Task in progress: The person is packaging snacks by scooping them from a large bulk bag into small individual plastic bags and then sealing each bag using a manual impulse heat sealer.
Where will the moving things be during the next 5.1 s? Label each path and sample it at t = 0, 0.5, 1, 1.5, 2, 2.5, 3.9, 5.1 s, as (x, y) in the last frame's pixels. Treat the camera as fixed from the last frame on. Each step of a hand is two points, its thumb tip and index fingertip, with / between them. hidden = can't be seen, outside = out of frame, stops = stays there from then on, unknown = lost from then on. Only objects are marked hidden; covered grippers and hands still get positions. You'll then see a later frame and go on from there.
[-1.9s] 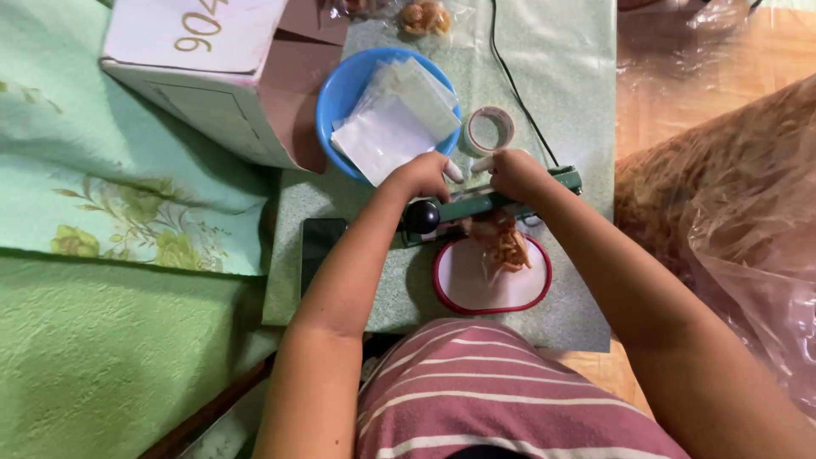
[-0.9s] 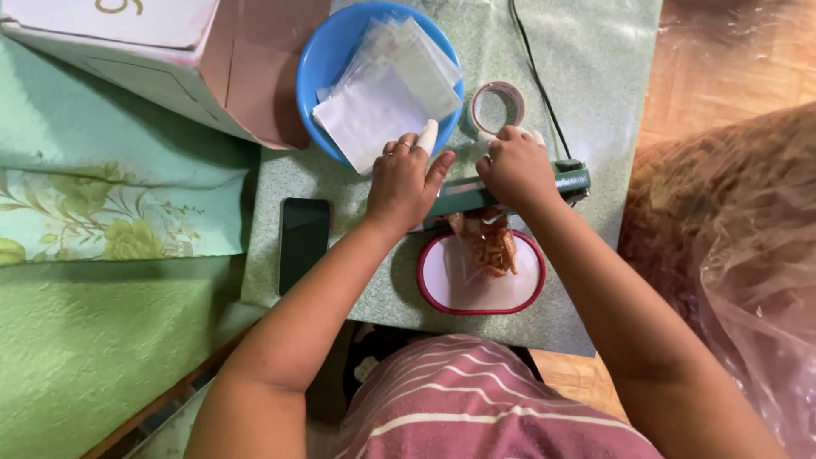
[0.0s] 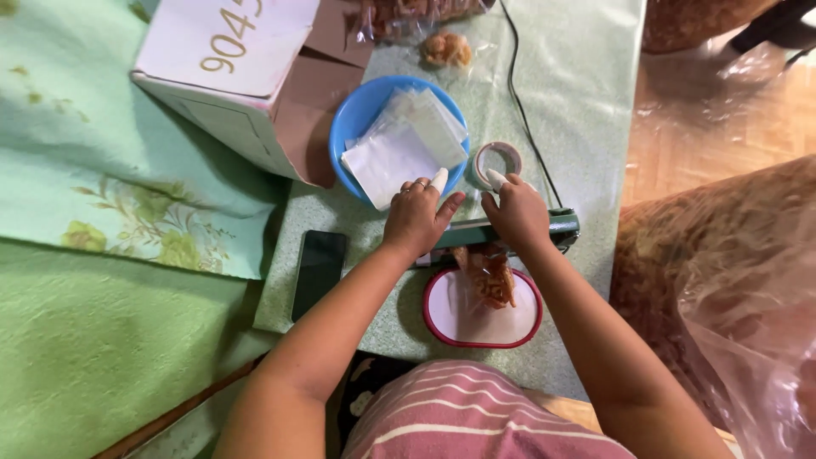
small clear snack bag: (488, 274) (490, 280) (480, 278) (525, 315) hidden hidden hidden hidden
small clear snack bag: hidden hidden hidden hidden hidden (396, 203) (507, 325) (512, 377)
left hand: (462, 198)/(436, 200) (487, 191)/(458, 196) (472, 290)/(451, 267) (530, 332)/(520, 318) (436, 128)/(438, 103) (395, 215)/(395, 220) (520, 314)/(507, 294) (500, 402)/(521, 407)
right hand: (484, 199)/(501, 205) (558, 262)/(561, 251) (485, 293)/(504, 270) (574, 312)/(568, 299) (566, 329)/(571, 304) (551, 328)/(553, 307) outside outside

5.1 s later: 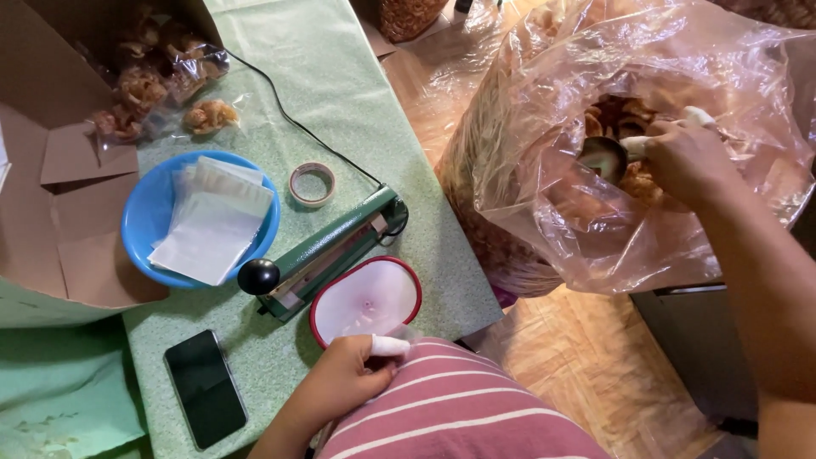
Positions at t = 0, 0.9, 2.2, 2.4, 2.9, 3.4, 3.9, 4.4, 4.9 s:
small clear snack bag: (393, 342) (399, 347) (630, 141) (661, 138) (664, 153) (661, 151) (674, 160) (657, 147) (629, 126)
metal scoop: (608, 157) (633, 166) (756, 148) (783, 157) (774, 169) (745, 164) (768, 168) (769, 156) (798, 146)
left hand: (394, 368)/(414, 360) (405, 371)/(413, 351) (599, 162)/(655, 126) (646, 143)/(667, 123) (646, 162)/(651, 154) (651, 141)/(659, 149) (664, 148)/(666, 154) (639, 120)/(653, 126) (622, 81)/(638, 84)
right hand: (654, 153)/(633, 152) (664, 193)/(654, 174) (750, 188)/(772, 158) (794, 206)/outside (796, 200)/outside (767, 197)/(786, 174) (795, 188)/(787, 181) (802, 164)/(806, 165) outside

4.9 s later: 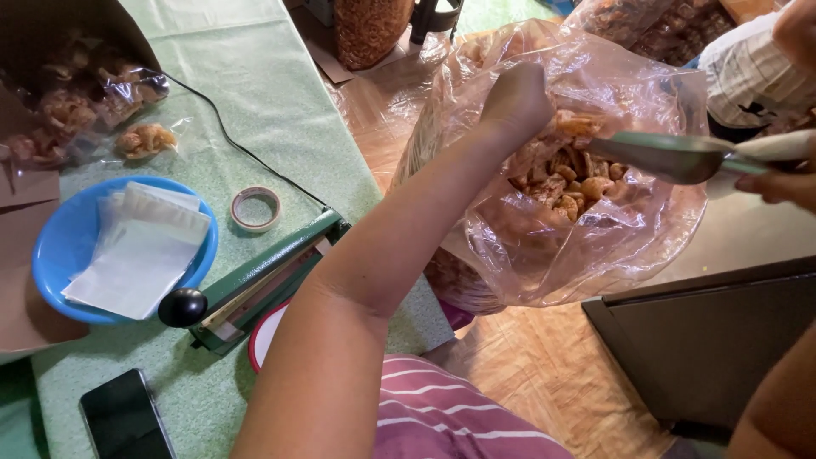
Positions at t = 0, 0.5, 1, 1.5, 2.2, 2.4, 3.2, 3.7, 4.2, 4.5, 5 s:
small clear snack bag: (542, 143) (543, 138) (547, 144) (554, 158) (544, 174) (569, 170) (542, 179) (335, 276) (282, 320) (282, 314) (280, 325)
metal scoop: (669, 157) (571, 187) (571, 187) (571, 187) (571, 187) (571, 187) (571, 187) hidden hidden hidden hidden
left hand: (533, 102)/(546, 105) (537, 120)/(545, 118) (550, 127)/(573, 78) (567, 122)/(577, 51) (604, 150)/(603, 98) (594, 136)/(606, 127) (539, 203)/(546, 171) (368, 319)/(337, 253) (311, 343)/(257, 295) (283, 315)/(262, 298) (279, 311)/(270, 296)
right hand: (741, 182)/(743, 155) (612, 141)/(624, 104) (579, 128)/(610, 64) (577, 143)/(580, 113) (597, 109)/(614, 101) (595, 104)/(609, 95) (574, 101)/(602, 91) (366, 298)/(346, 243) (312, 315)/(304, 293) (298, 309)/(295, 279) (282, 307)/(284, 297)

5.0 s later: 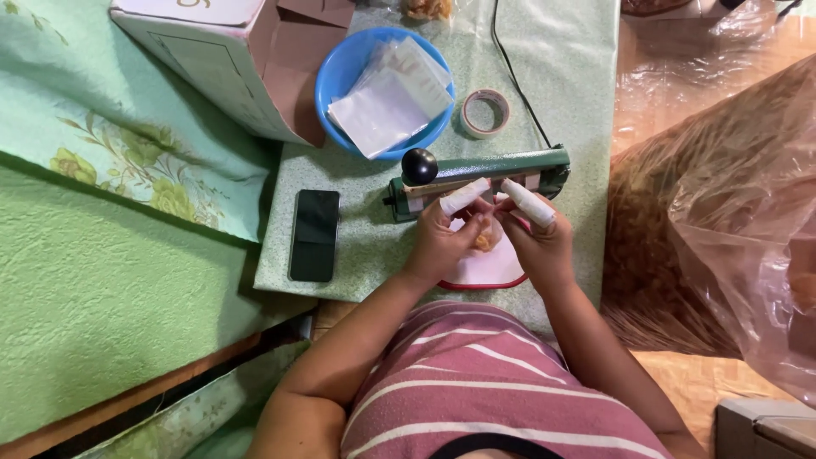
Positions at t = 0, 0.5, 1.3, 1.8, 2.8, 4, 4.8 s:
small clear snack bag: (482, 229) (466, 231) (452, 234) (484, 231) (475, 227) (467, 228) (459, 222)
left hand: (489, 217)/(493, 199) (441, 217)/(440, 207) (400, 206)/(386, 172) (430, 178)/(442, 160) (445, 123)/(419, 142) (446, 111)/(429, 145) (446, 269)/(452, 234)
right hand: (490, 215)/(499, 208) (505, 214)/(510, 207) (443, 162)/(443, 167) (469, 160)/(472, 159) (461, 142)/(471, 147) (475, 237)/(492, 193) (483, 245)/(484, 192)

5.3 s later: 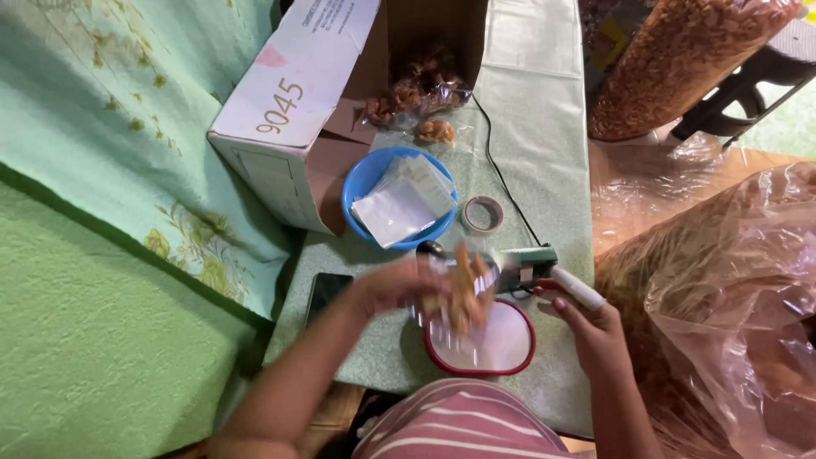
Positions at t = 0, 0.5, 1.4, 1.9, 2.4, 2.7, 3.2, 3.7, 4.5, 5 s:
small clear snack bag: hidden (400, 213) (438, 224) (534, 322) (489, 338) (488, 349) (483, 379) (535, 356) (609, 343) (609, 355)
large plastic bulk snack bag: (727, 312) (727, 312) (727, 312) (727, 312) (727, 312) (727, 312) (727, 312) (727, 312) (727, 312) outside
left hand: (454, 291)/(468, 290) (376, 230)/(386, 224) (455, 216)/(462, 220) (523, 314)/(529, 299) (500, 329)/(487, 322) (493, 340)/(476, 341) (492, 387)/(493, 375) (521, 344)/(544, 336) (605, 358)/(607, 327) (619, 357)/(635, 329)
right hand: (555, 302)/(553, 274) (572, 330)/(570, 305) (567, 316)/(589, 266) (547, 329)/(553, 309) (769, 438)/(766, 417) outside outside outside outside outside

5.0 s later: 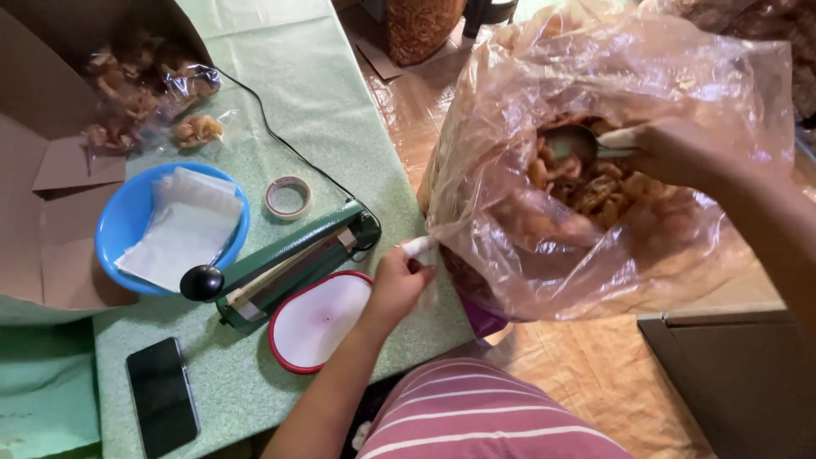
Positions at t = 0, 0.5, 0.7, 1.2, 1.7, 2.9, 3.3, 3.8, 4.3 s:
small clear snack bag: (427, 274) (441, 239) (445, 239) (516, 248) (577, 140) (660, 142) (608, 120) (589, 87) (602, 81)
metal scoop: (571, 144) (565, 151) (557, 147) (590, 142) (670, 138) (733, 122) (759, 139) (599, 161) (589, 159)
left hand: (434, 271)/(439, 239) (465, 221)/(456, 217) (461, 225)/(454, 230) (496, 235)/(503, 245) (564, 152)/(582, 128) (671, 129)/(672, 139) (592, 98)/(604, 101) (592, 42)/(609, 12) (607, 32)/outside
right hand: (622, 154)/(623, 153) (608, 172)/(600, 169) (599, 163)/(591, 179) (639, 183)/(633, 166) (739, 192)/(739, 154) outside outside (631, 150)/(630, 165) (627, 194)/(611, 179)

